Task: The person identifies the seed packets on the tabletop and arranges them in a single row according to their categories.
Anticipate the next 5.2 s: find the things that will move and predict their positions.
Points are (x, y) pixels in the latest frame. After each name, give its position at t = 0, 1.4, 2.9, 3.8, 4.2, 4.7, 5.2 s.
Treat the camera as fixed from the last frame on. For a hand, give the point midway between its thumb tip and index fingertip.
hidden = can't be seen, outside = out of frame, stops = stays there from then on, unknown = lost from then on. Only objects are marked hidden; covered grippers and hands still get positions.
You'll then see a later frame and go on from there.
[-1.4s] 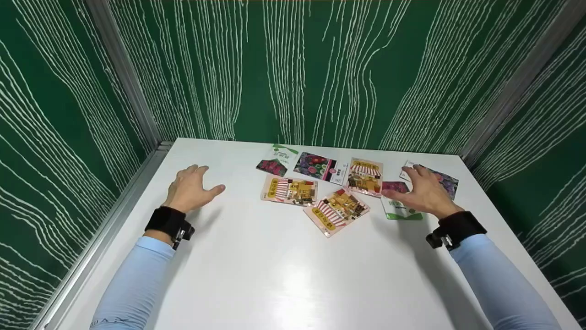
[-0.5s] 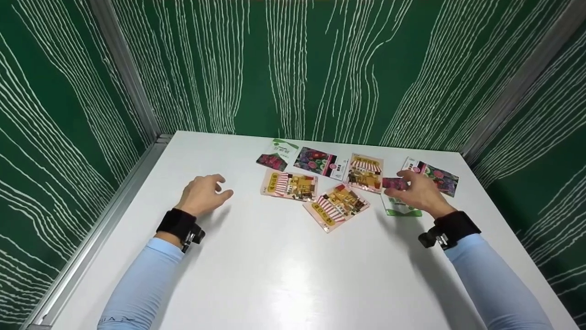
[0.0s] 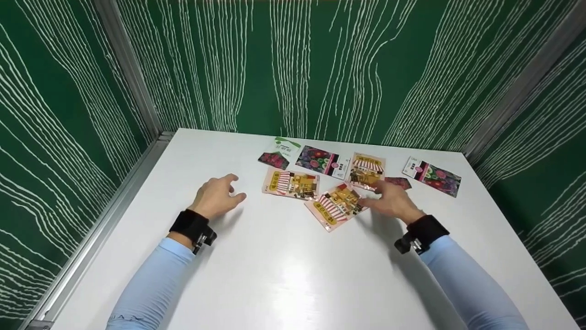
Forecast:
pink seed packet with striped awning picture: (336, 206) (340, 203) (329, 173) (295, 182) (274, 182) (228, 189) (195, 197)
left hand: (253, 184) (289, 201) (331, 186) (297, 175) (276, 176) (231, 177) (201, 184)
right hand: (377, 191) (370, 193) (347, 185) (319, 196) (318, 204) (335, 203) (360, 193)

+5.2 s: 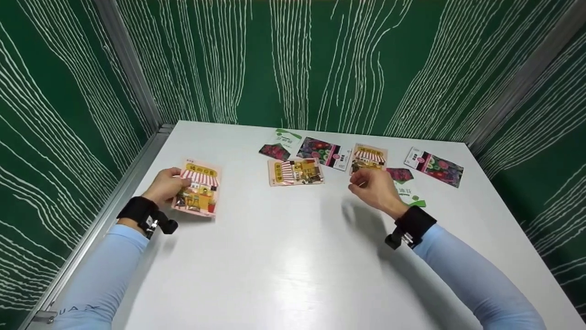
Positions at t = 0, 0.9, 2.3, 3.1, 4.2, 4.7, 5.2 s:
pink seed packet with striped awning picture: (197, 189) (173, 191) (183, 194) stops
pink seed packet with striped awning picture: (296, 172) (296, 172) (296, 172) (296, 173) (297, 169) (290, 151) (288, 157)
left hand: (202, 177) (171, 180) (209, 168) (295, 166) (286, 164) (294, 150) (297, 155)
right hand: (362, 184) (366, 186) (345, 166) (328, 167) (328, 164) (316, 154) (314, 158)

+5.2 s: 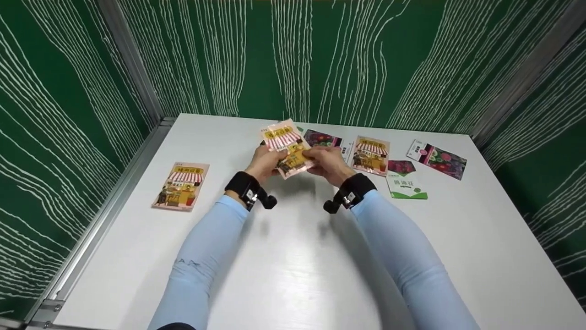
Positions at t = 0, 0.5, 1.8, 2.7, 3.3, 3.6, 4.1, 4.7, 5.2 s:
pink seed packet with striped awning picture: (288, 148) (284, 164) (224, 187) stops
left hand: (298, 147) (288, 160) (225, 183) (223, 182) (238, 179) (253, 171) (286, 173) (297, 180) (298, 180)
right hand: (315, 151) (306, 167) (328, 176) (341, 173) (368, 161) (381, 154) (392, 155) (387, 161) (392, 158)

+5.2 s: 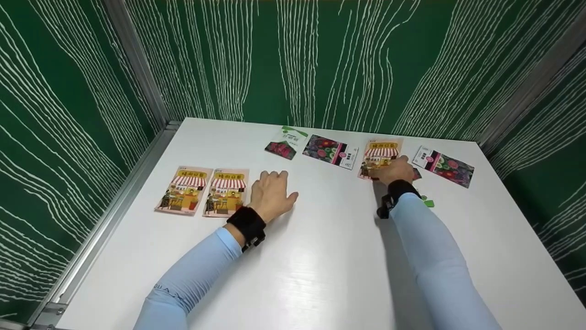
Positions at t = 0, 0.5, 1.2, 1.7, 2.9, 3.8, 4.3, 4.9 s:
pink seed packet with striped awning picture: (380, 159) (380, 157) (370, 151) (350, 150) (285, 182) (268, 194) stops
left hand: (302, 186) (303, 181) (308, 186) (317, 180) (289, 179) (269, 194) (269, 194) (268, 186)
right hand: (398, 165) (402, 162) (390, 154) (369, 154) (339, 183) (340, 187) (341, 191) (347, 191)

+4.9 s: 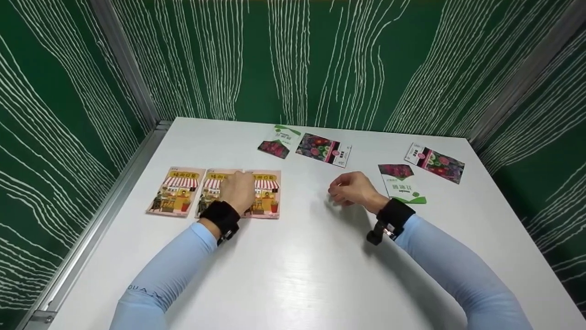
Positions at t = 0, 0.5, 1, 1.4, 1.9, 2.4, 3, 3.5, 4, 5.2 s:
white and green seed packet with red flowers: (401, 183) (401, 183) (401, 183) (401, 183) (400, 183) (397, 184) (380, 181) (364, 183) (337, 188) (313, 180)
left hand: (261, 186) (280, 181) (283, 185) (284, 185) (287, 186) (288, 184) (294, 185) (306, 185) (332, 176) (311, 175)
right hand: (341, 189) (352, 181) (386, 173) (414, 175) (413, 180) (413, 174) (398, 171) (381, 173) (357, 179) (339, 180)

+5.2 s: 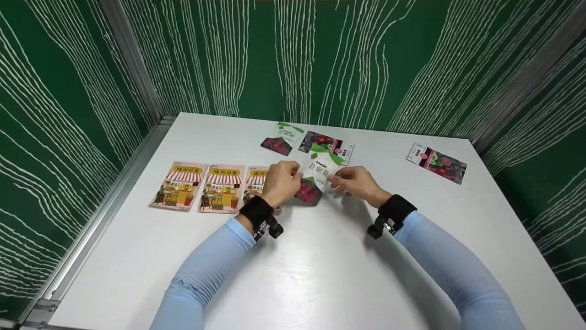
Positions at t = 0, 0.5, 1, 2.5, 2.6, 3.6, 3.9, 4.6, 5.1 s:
white and green seed packet with red flowers: (318, 174) (311, 182) (311, 186) (310, 195) stops
left hand: (313, 172) (307, 181) (308, 167) (301, 193) (300, 193) (304, 189) (307, 181) (290, 136) (296, 140)
right hand: (341, 178) (337, 181) (335, 177) (332, 187) (330, 188) (329, 180) (327, 179) (331, 147) (321, 144)

